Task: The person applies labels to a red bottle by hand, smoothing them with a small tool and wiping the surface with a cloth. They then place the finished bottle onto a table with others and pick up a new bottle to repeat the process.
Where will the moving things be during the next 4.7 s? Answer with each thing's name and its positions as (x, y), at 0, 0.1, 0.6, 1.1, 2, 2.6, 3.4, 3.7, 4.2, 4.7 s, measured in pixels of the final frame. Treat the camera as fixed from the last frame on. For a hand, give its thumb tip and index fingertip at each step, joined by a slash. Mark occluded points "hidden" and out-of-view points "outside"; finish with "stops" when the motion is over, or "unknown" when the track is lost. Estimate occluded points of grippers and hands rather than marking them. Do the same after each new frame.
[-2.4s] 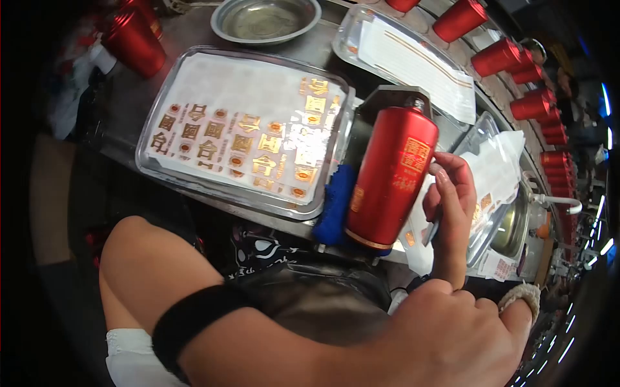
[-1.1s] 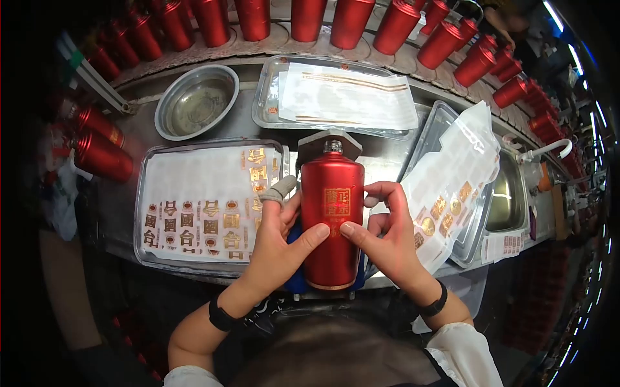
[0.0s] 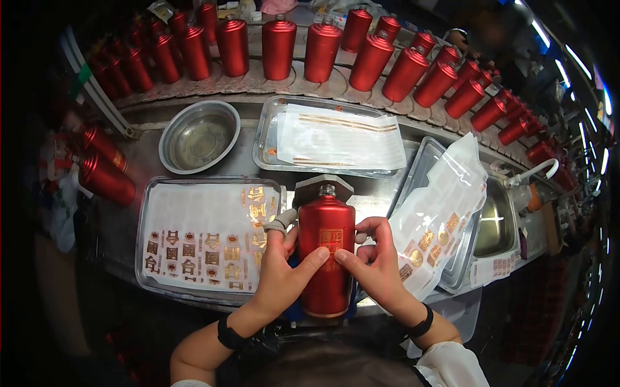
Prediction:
left hand: (325, 250)/(303, 222) (324, 251)/(303, 222) (316, 236)/(301, 222) (318, 234)/(300, 216) (322, 241)/(303, 215) (327, 251)/(304, 232) (321, 245)/(302, 223) (322, 245)/(304, 219) (320, 263)/(297, 237) (321, 271)/(294, 231)
right hand: (338, 252)/(358, 228) (339, 251)/(359, 229) (344, 237)/(360, 228) (342, 234)/(358, 228) (340, 237)/(359, 224) (334, 247)/(358, 228) (338, 241)/(359, 229) (338, 238)/(358, 230) (338, 239)/(358, 230) (387, 216)/(385, 209)

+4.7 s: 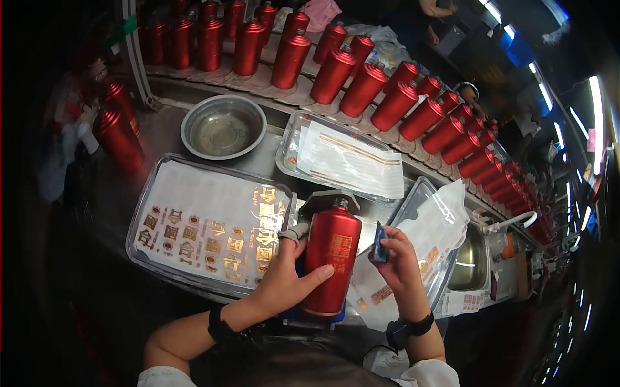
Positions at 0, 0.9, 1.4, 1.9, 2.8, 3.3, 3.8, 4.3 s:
red bottle: (330, 259) (327, 258) (337, 257) (345, 254) (350, 269) (350, 270) (330, 270) (237, 382)
small blue scraper: (379, 243) (342, 223) (354, 276) (353, 302) (350, 261) (387, 276) hidden hidden
left hand: (329, 271)/(307, 233) (304, 255)/(295, 235) (321, 259)/(312, 226) (342, 286)/(353, 260) (301, 236)/(307, 224) (344, 223)/(344, 213) (344, 202)/(328, 198) (189, 324)/(188, 313)
right hand: (387, 234)/(385, 229) (345, 239)/(339, 229) (355, 278)/(354, 269) (355, 308)/(356, 297) (350, 274)/(354, 269) (387, 273)/(388, 266) (319, 311)/(364, 265) outside/(267, 327)

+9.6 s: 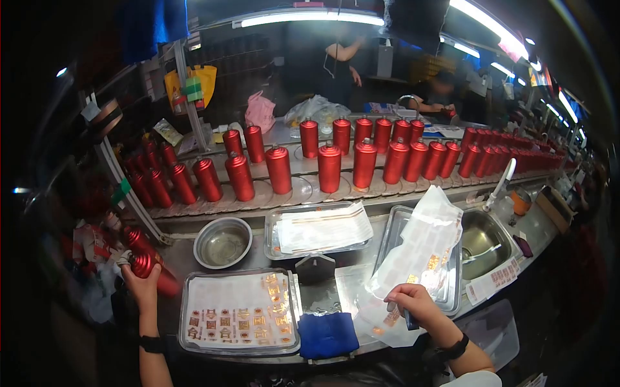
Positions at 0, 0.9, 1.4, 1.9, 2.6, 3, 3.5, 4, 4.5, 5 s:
red bottle: (150, 273) (333, 309) (319, 302) (314, 302) (313, 303) (314, 303) (311, 301) (310, 301) (306, 294) (303, 294)
left hand: (156, 266)/(133, 255) (330, 289)/(316, 284) (316, 286)/(311, 276) (261, 286)/(264, 276) (202, 289)/(193, 279) (200, 282)/(189, 272) (192, 272)/(189, 266) (301, 275)/(298, 259) (297, 271)/(295, 257) (297, 273)/(293, 255)
right hand: (390, 297)/(385, 302) (361, 345)/(353, 304) (344, 342)/(336, 300) (342, 341)/(332, 301) (341, 339)/(333, 302) (342, 338)/(332, 303) (337, 339)/(330, 296) (332, 339)/(321, 298) (312, 300)/(329, 276) (307, 298)/(330, 274)

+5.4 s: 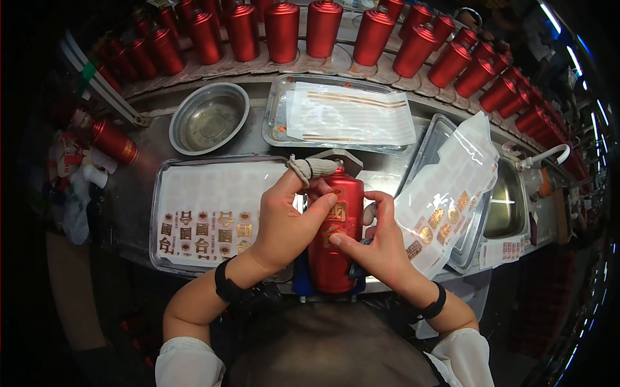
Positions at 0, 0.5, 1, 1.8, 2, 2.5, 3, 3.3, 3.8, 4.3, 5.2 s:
small blue scraper: hidden hidden hidden (362, 234) (365, 236) (361, 238) (368, 235) (366, 239) (368, 244) (369, 244) (379, 245)
left hand: (333, 198)/(331, 168) (329, 194)/(327, 163) (309, 195)/(288, 158) (337, 237)/(312, 189) (337, 241)/(312, 190) (335, 238)/(310, 187) (334, 229)/(311, 193) (328, 197)/(315, 171) (334, 223)/(314, 192) (333, 220)/(313, 187) (324, 207)/(308, 180)
right hand: (334, 238)/(370, 195) (330, 234)/(367, 194) (353, 214)/(367, 187) (335, 194)/(352, 177) (336, 200)/(353, 178) (333, 206)/(352, 177) (348, 188)/(351, 172) (341, 196)/(351, 175) (342, 211)/(354, 175) (342, 211)/(353, 176) (359, 203)/(360, 179)

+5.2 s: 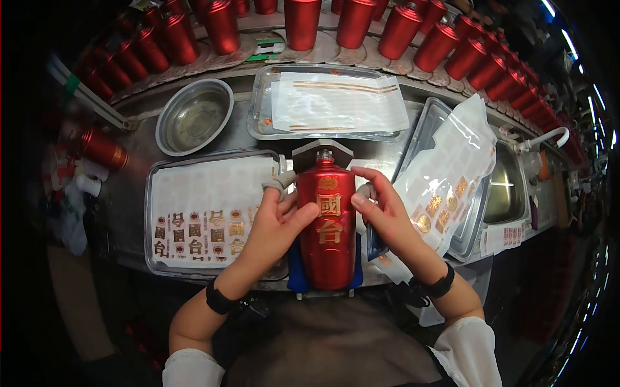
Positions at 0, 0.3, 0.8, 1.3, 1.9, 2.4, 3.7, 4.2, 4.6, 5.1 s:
small blue scraper: (375, 242) (367, 261) (366, 260) (364, 266) (364, 268) (364, 269) (365, 257) (366, 255) (367, 258) (390, 222)
left hand: (315, 206)/(298, 176) (319, 237)/(300, 193) (321, 236)/(302, 200) (320, 234)/(304, 200) (319, 235)/(306, 202) (326, 238)/(307, 200) (330, 217)/(307, 203) (335, 218)/(309, 193) (332, 223)/(306, 194) (323, 239)/(302, 197)
right hand: (352, 198)/(352, 173) (348, 216)/(347, 194) (350, 213)/(349, 194) (345, 225)/(349, 198) (344, 238)/(351, 197) (345, 239)/(351, 195) (343, 216)/(345, 197) (351, 210)/(347, 198) (349, 219)/(347, 198) (394, 190)/(382, 189)

